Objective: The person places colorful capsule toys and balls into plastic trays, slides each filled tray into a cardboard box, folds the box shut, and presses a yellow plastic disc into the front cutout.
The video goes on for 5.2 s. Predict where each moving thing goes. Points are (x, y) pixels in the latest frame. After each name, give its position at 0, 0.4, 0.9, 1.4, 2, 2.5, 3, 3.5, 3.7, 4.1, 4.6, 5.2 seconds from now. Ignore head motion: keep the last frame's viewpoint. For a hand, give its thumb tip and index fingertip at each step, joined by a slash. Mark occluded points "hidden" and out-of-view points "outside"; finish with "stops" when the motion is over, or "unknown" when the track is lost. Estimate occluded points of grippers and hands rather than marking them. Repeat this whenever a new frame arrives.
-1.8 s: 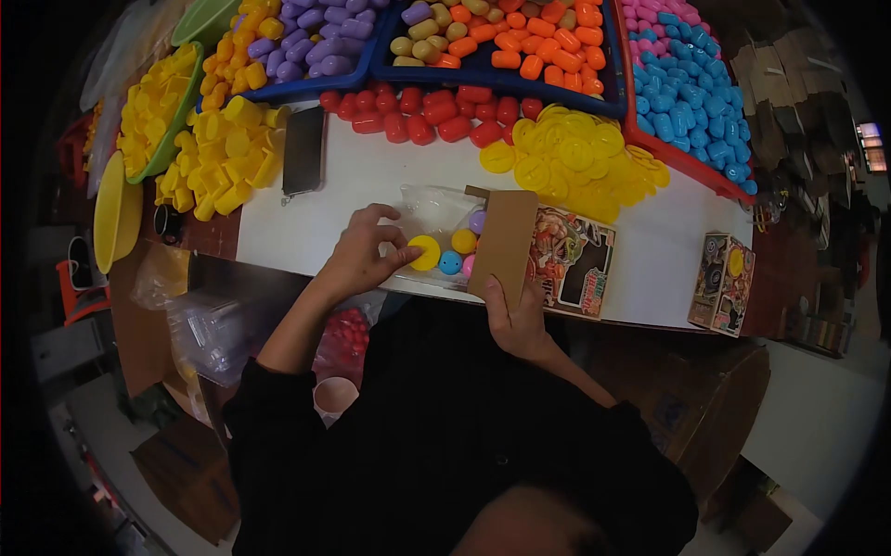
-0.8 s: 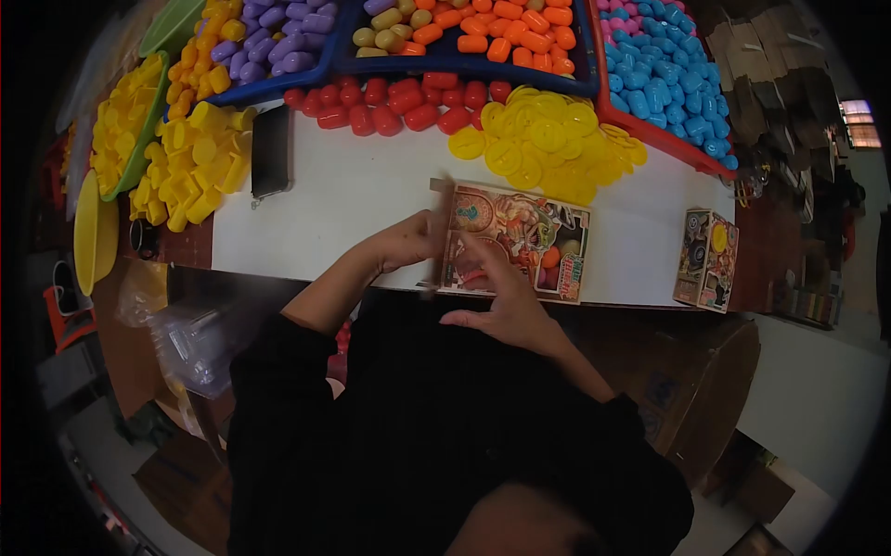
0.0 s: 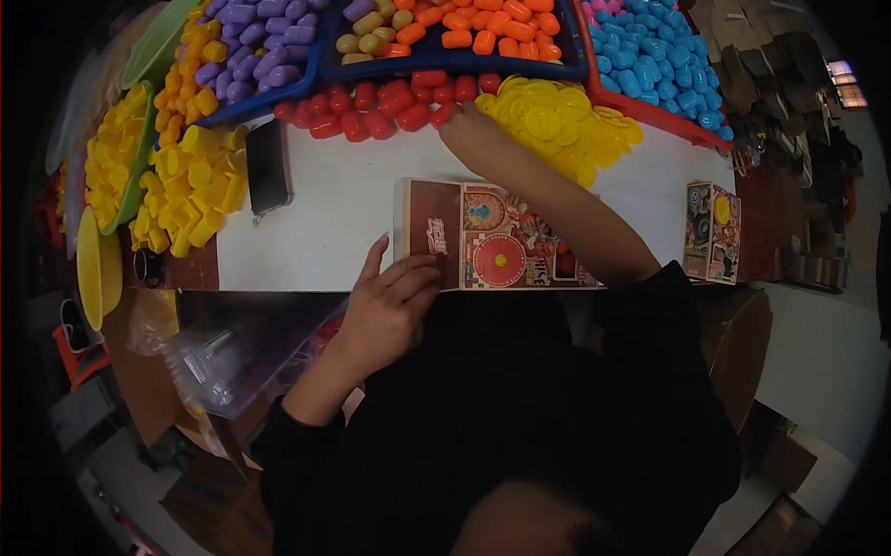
printed cardboard toy box: (512, 236) (512, 236) (512, 236) (512, 236) (565, 259) (597, 235) (600, 231) (681, 226) (669, 232) (701, 234) stops
yellow plastic disc: (509, 203) (531, 235) (503, 255) (504, 261) (622, 273) (663, 242) (688, 222) (704, 208) (671, 207) (709, 208) stops
left hand: (416, 301)/(441, 282) (484, 284)/(503, 248) (491, 273)/(489, 209) (477, 277)/(482, 242) (509, 196)/(510, 142) (581, 253)/(613, 217) (585, 278)/(630, 210) (221, 351)/(201, 332) (212, 384)/(189, 367) (228, 409)/(223, 411) (167, 415)/(170, 420) (203, 424)/(205, 433)
right hand: (466, 145)/(459, 139) (540, 253)/(541, 231) (509, 276)/(517, 249) (519, 278)/(514, 264) (604, 320)/(624, 288) (634, 293)/(648, 248) (598, 292)/(659, 206) (665, 253)/(703, 223) (643, 239)/(653, 211) (682, 230)/(698, 210) (528, 210)/(531, 187) (229, 402)/(188, 379)

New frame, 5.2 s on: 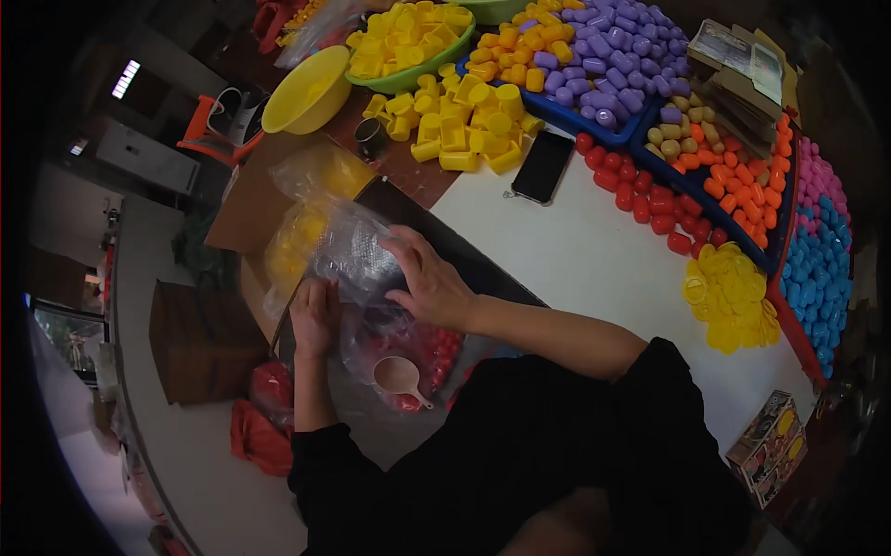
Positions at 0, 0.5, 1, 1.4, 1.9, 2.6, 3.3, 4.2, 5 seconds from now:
clear plastic tray: (359, 254) (349, 252) (407, 233) (612, 309) (633, 295) stops
yellow plastic cup: hidden hidden hidden hidden (519, 177) (625, 300) (632, 280) (623, 279) (645, 273)
blue capsule: hidden hidden hidden hidden hidden hidden hidden (642, 297) (660, 290)
pink capsule: hidden hidden hidden hidden hidden hidden hidden (656, 309) (672, 301)
left hand: (332, 281)/(326, 288) (348, 284)/(341, 292) (314, 263)/(326, 279) (519, 152)/(509, 132) (508, 170)/(505, 182) (606, 288)/(605, 284) (606, 278)/(607, 274) (609, 269)/(610, 269) (613, 119)/(610, 98)
right hand: (390, 289)/(383, 240) (381, 267)/(376, 260) (462, 304)/(472, 287) (622, 353)/(617, 343) (616, 352)/(619, 340) (646, 207)/(646, 192) (795, 229)/(807, 211) (638, 323)/(629, 296) (657, 165)/(656, 146)

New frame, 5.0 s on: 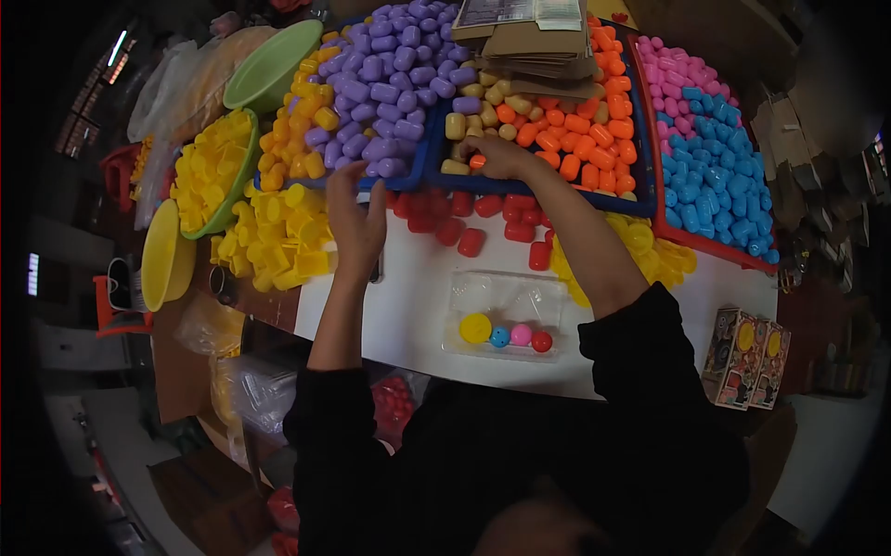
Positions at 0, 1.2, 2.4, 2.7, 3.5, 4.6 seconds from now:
golden yellow capsule: hidden (321, 118) (496, 328) stops
tan capsule: hidden (490, 135) (518, 330) stops
orange capsule: (479, 161) hidden (554, 332) (544, 328) (537, 334) (537, 334)
purple capsule: hidden (297, 108) (460, 284) (503, 291) (509, 307) (509, 307)
printed cardboard toy box: (521, 14) (521, 14) hidden hidden (538, 14) (659, 367)
left hand: (376, 182)/(363, 163) (325, 116)/(307, 109) (466, 239)/(478, 242) (506, 294)/(505, 266) (496, 265)/(489, 223) (623, 402)/(653, 363)
right hand: (470, 174)/(462, 155) (481, 150)/(488, 129) (555, 344)/(556, 317) (547, 348)/(552, 316) (574, 39)/(602, 24) (652, 416)/(696, 393)

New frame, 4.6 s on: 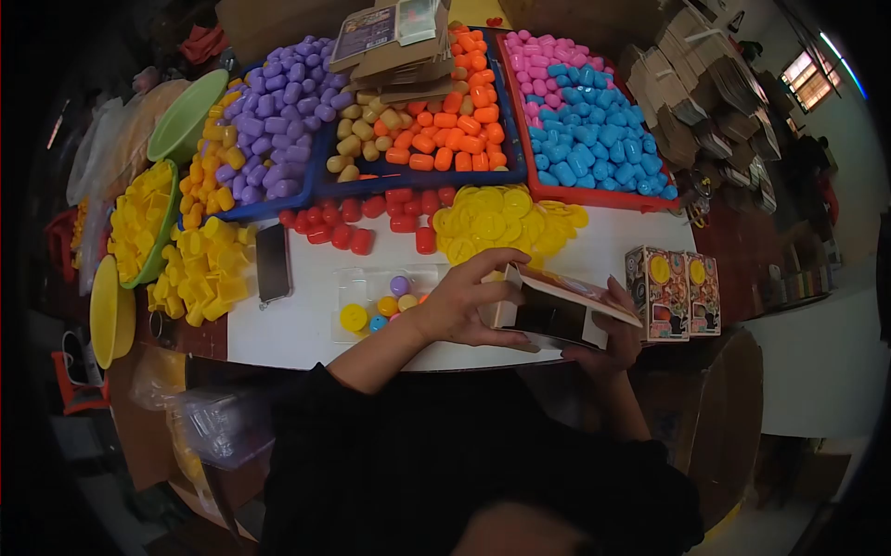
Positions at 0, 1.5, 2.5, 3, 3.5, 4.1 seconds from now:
clear plastic tray: (390, 302) (390, 302) (394, 325) (372, 322) (371, 323) (391, 345)
pink capsule: (397, 315) (397, 315) (403, 339) (394, 339) (395, 341) hidden
golden yellow capsule: (387, 306) (387, 306) (397, 322) (386, 320) (385, 323) hidden
tan capsule: (408, 303) (408, 303) (413, 321) hidden hidden hidden
orange capsule: (425, 299) (425, 299) hidden hidden hidden (485, 321)
purple capsule: (400, 285) (400, 285) (409, 305) (394, 303) (392, 305) hidden
printed cardboard toy box: (560, 309) (551, 337) (479, 318) (467, 319) (466, 320) (457, 320)
left hand: (520, 341)/(533, 291) (484, 333)/(511, 328) (388, 357)/(415, 283) (333, 321)/(332, 308) (348, 337)/(355, 328) (398, 337)/(397, 345)
right hand: (558, 348)/(598, 315) (609, 362)/(646, 327) (431, 343)/(428, 342) (415, 348)/(413, 345) (415, 347)/(413, 342) (410, 353)/(410, 352)

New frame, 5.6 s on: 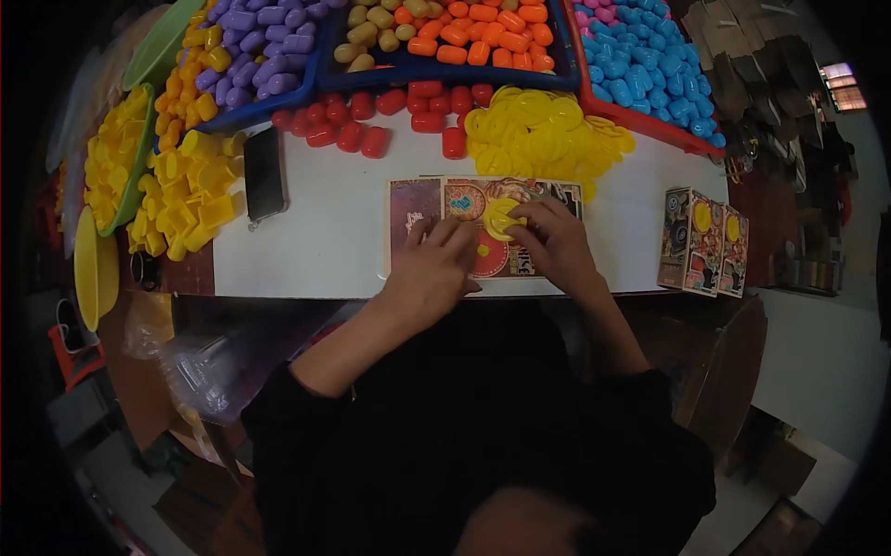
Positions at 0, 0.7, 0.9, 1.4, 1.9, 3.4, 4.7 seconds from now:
printed cardboard toy box: (504, 227) (504, 227) (504, 227) (504, 227) (517, 243) (565, 225) (669, 241)
yellow plastic disc: (504, 218) (474, 249) (475, 250) (470, 243) (486, 257) hidden (686, 220)
left hand: (470, 285)/(482, 239) (470, 281)/(472, 201) (460, 263)/(460, 235) (459, 263)/(467, 216) (428, 204)/(403, 159) (388, 203)/(316, 111) (182, 423)/(179, 421)
right hand: (509, 238)/(518, 218) (493, 271)/(497, 245) (496, 270)/(494, 248) (505, 258)/(499, 245) (496, 301)/(517, 250) (602, 302)/(658, 235) (535, 195)/(597, 154)

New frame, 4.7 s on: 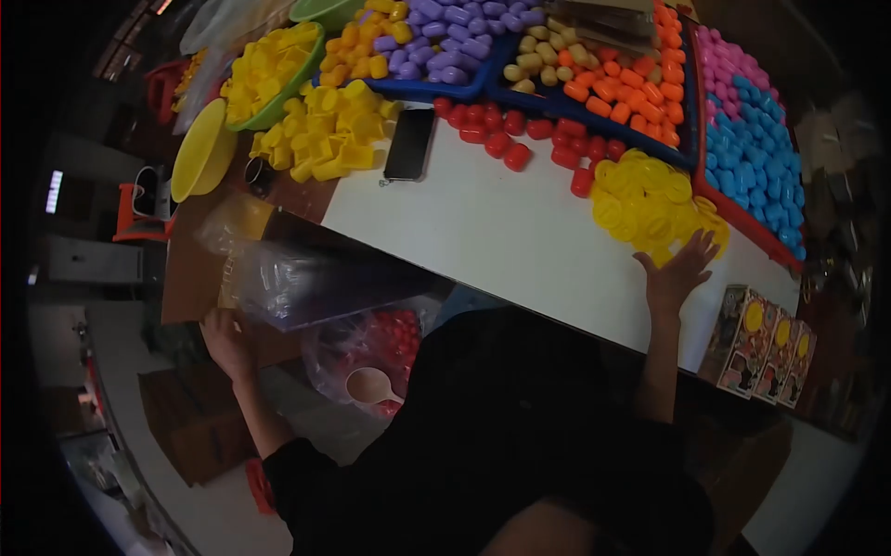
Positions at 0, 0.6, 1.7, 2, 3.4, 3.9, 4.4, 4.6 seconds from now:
yellow plastic cup: hidden hidden (500, 255) (502, 251) (508, 220) stops
pink capsule: hidden hidden hidden hidden (729, 129) (772, 166) (750, 143) (740, 134)
left hand: (232, 307)/(228, 305) (364, 164)/(349, 146) (489, 242)/(497, 240) (490, 237)/(497, 237) (504, 210)/(504, 215) stops
right hand: (634, 252)/(696, 230) (532, 322)/(526, 288) (572, 195)/(566, 184) (569, 189)/(569, 186) (729, 146)/(718, 119) (763, 155)/(765, 154) (760, 170)/(757, 156) (721, 153)/(723, 126)

